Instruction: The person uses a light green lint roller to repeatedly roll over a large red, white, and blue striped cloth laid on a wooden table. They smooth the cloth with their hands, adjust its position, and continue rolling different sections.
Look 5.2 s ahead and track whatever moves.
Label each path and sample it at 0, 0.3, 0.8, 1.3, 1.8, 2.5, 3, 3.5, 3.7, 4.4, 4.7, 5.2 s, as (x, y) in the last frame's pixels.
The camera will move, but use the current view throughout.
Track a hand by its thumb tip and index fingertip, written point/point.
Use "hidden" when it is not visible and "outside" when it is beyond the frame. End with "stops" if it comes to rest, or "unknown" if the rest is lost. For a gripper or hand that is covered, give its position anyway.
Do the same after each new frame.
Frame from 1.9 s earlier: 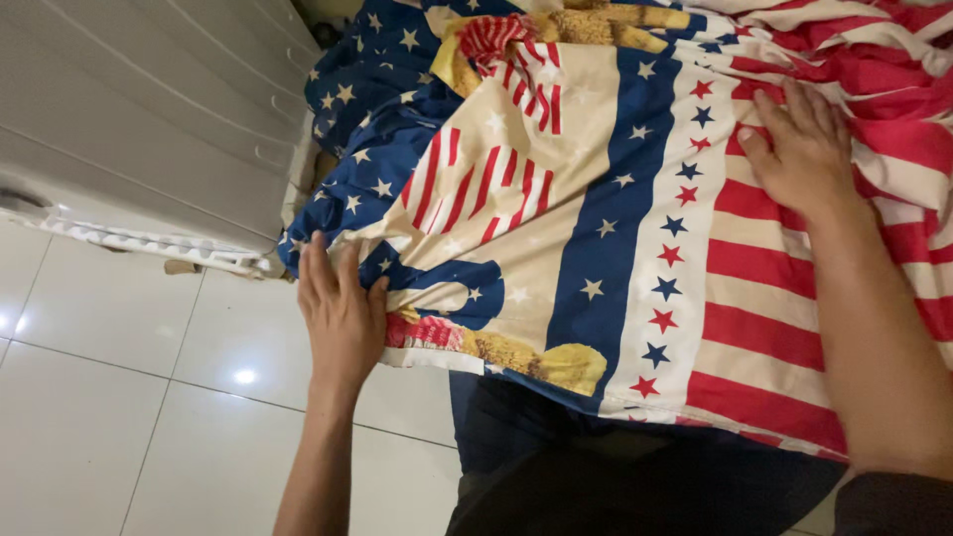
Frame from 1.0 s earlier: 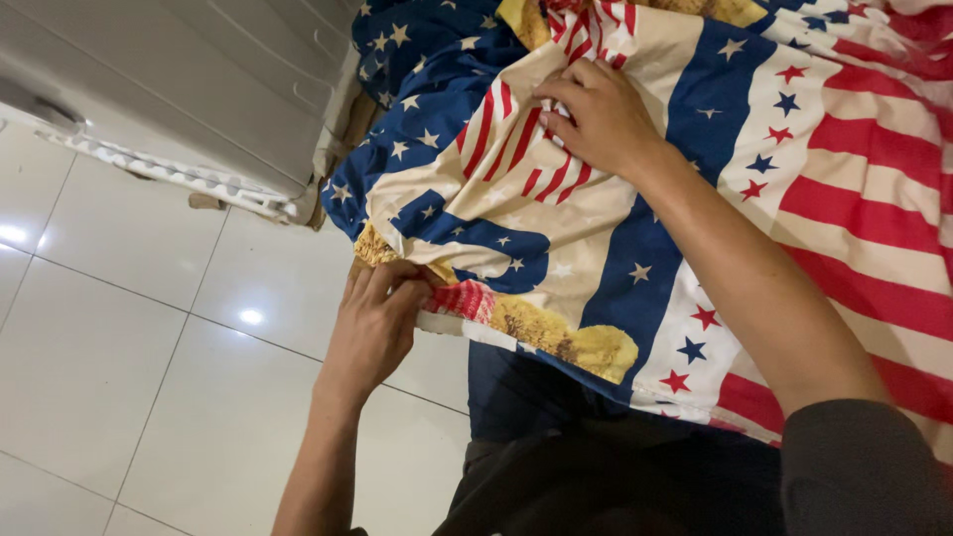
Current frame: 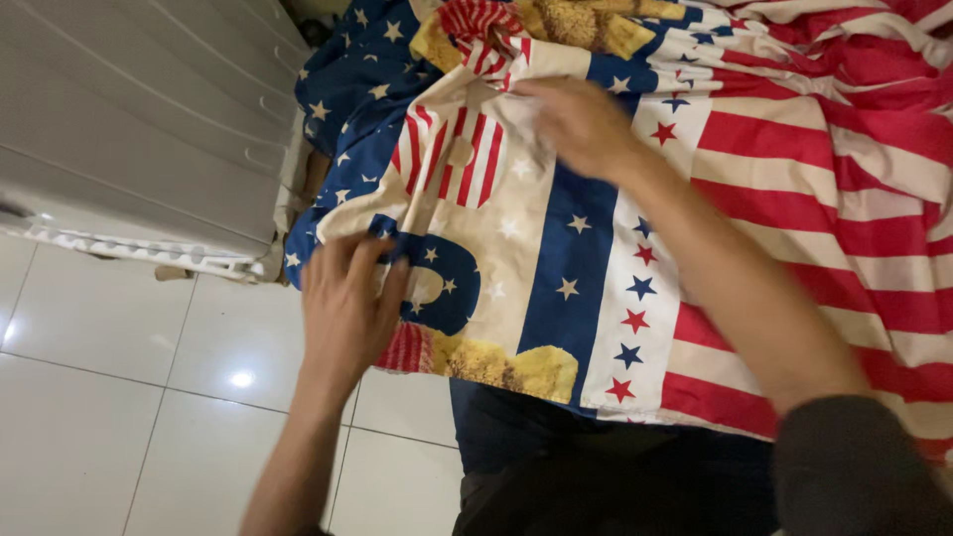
red, white and blue stars-and-stripes cloth: (618, 201) (627, 200) (633, 195) (637, 190) (630, 220) (659, 206) (665, 218) (666, 221) (665, 216) (672, 227) (667, 219) (662, 217)
left hand: (400, 267)/(388, 244) (456, 111)/(429, 86) (432, 94)/(418, 87) (459, 262)/(452, 226) (460, 344)/(448, 295) (534, 275)/(518, 218) (512, 345)/(492, 284) (544, 198)/(549, 151) (543, 158)/(548, 114) (489, 324)/(477, 262) (490, 307)/(479, 245) (477, 281)/(469, 229)
right hand: (536, 113)/(523, 84) (691, 82)/(695, 63) (694, 68)/(709, 31) (631, 330)/(624, 269) (716, 362)/(711, 292) (799, 148)/(845, 102) (726, 304)/(770, 241) (736, 343)/(749, 298) (740, 342)/(757, 293) (786, 304)/(806, 252) (763, 176)/(797, 123) (775, 262)/(783, 220)

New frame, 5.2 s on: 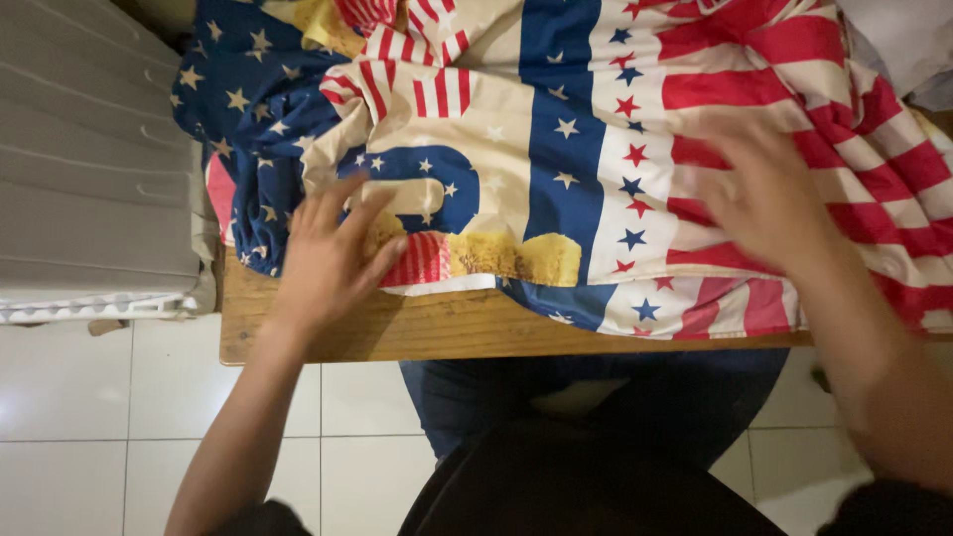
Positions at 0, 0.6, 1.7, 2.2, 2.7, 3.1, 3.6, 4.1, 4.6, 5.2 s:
red, white and blue stars-and-stripes cloth: (581, 156) (578, 169) (592, 153) (583, 148) (572, 147) (590, 151) (575, 139) (587, 143) (584, 136) (577, 134)
light green lint roller: hidden hidden outside outside (911, 172) (653, 248) (654, 149) (693, 238) (668, 99) (649, 85)
left hand: (405, 247)/(387, 194) (348, 294)/(359, 274) (403, 309)/(397, 262) (455, 312)/(455, 276) (531, 319)/(525, 278) (579, 368)/(591, 338) (483, 146)/(476, 88) (553, 93)/(554, 46) (576, 81)/(597, 51) (562, 60)/(594, 29)
right hand: (688, 184)/(692, 143) (729, 320)/(723, 306) (738, 341)/(754, 330) unknown

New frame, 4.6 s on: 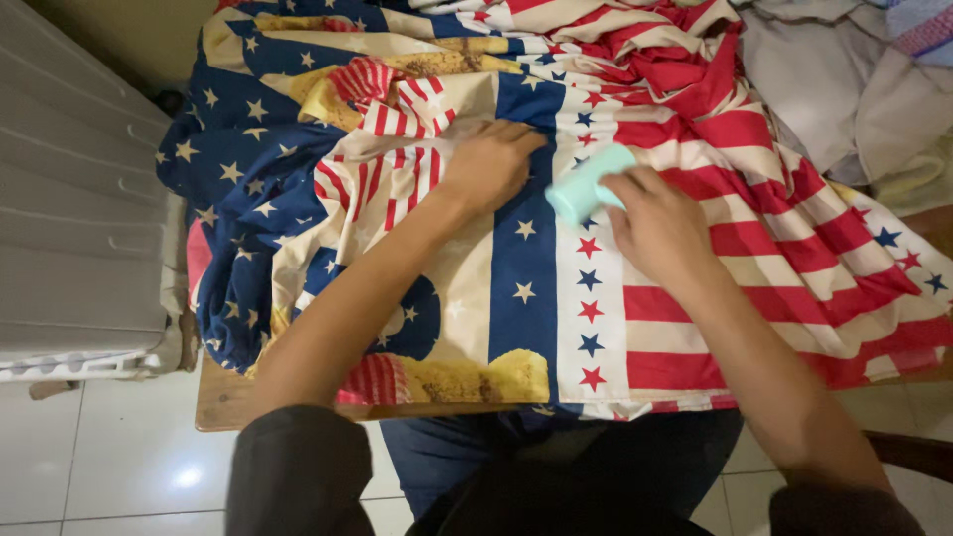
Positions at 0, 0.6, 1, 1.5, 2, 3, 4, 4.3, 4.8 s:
light green lint roller: (591, 185) (578, 171) (559, 217) (500, 176) (477, 177) (428, 183) (413, 201) (392, 179) (372, 247)
left hand: (523, 163)/(540, 139) (510, 146)/(536, 122) (449, 189)/(459, 154) (425, 184)/(433, 152) (415, 203)/(416, 162) (377, 164)/(384, 110) (351, 176)/(370, 140) stops
right hand: (612, 209)/(605, 183) (594, 188)/(597, 153) (581, 237)/(570, 201) (515, 215)/(515, 178) (512, 207)/(496, 175) (456, 210)/(446, 176) (420, 233)/(431, 198) (384, 221)/(406, 191) (405, 290)/(393, 251)

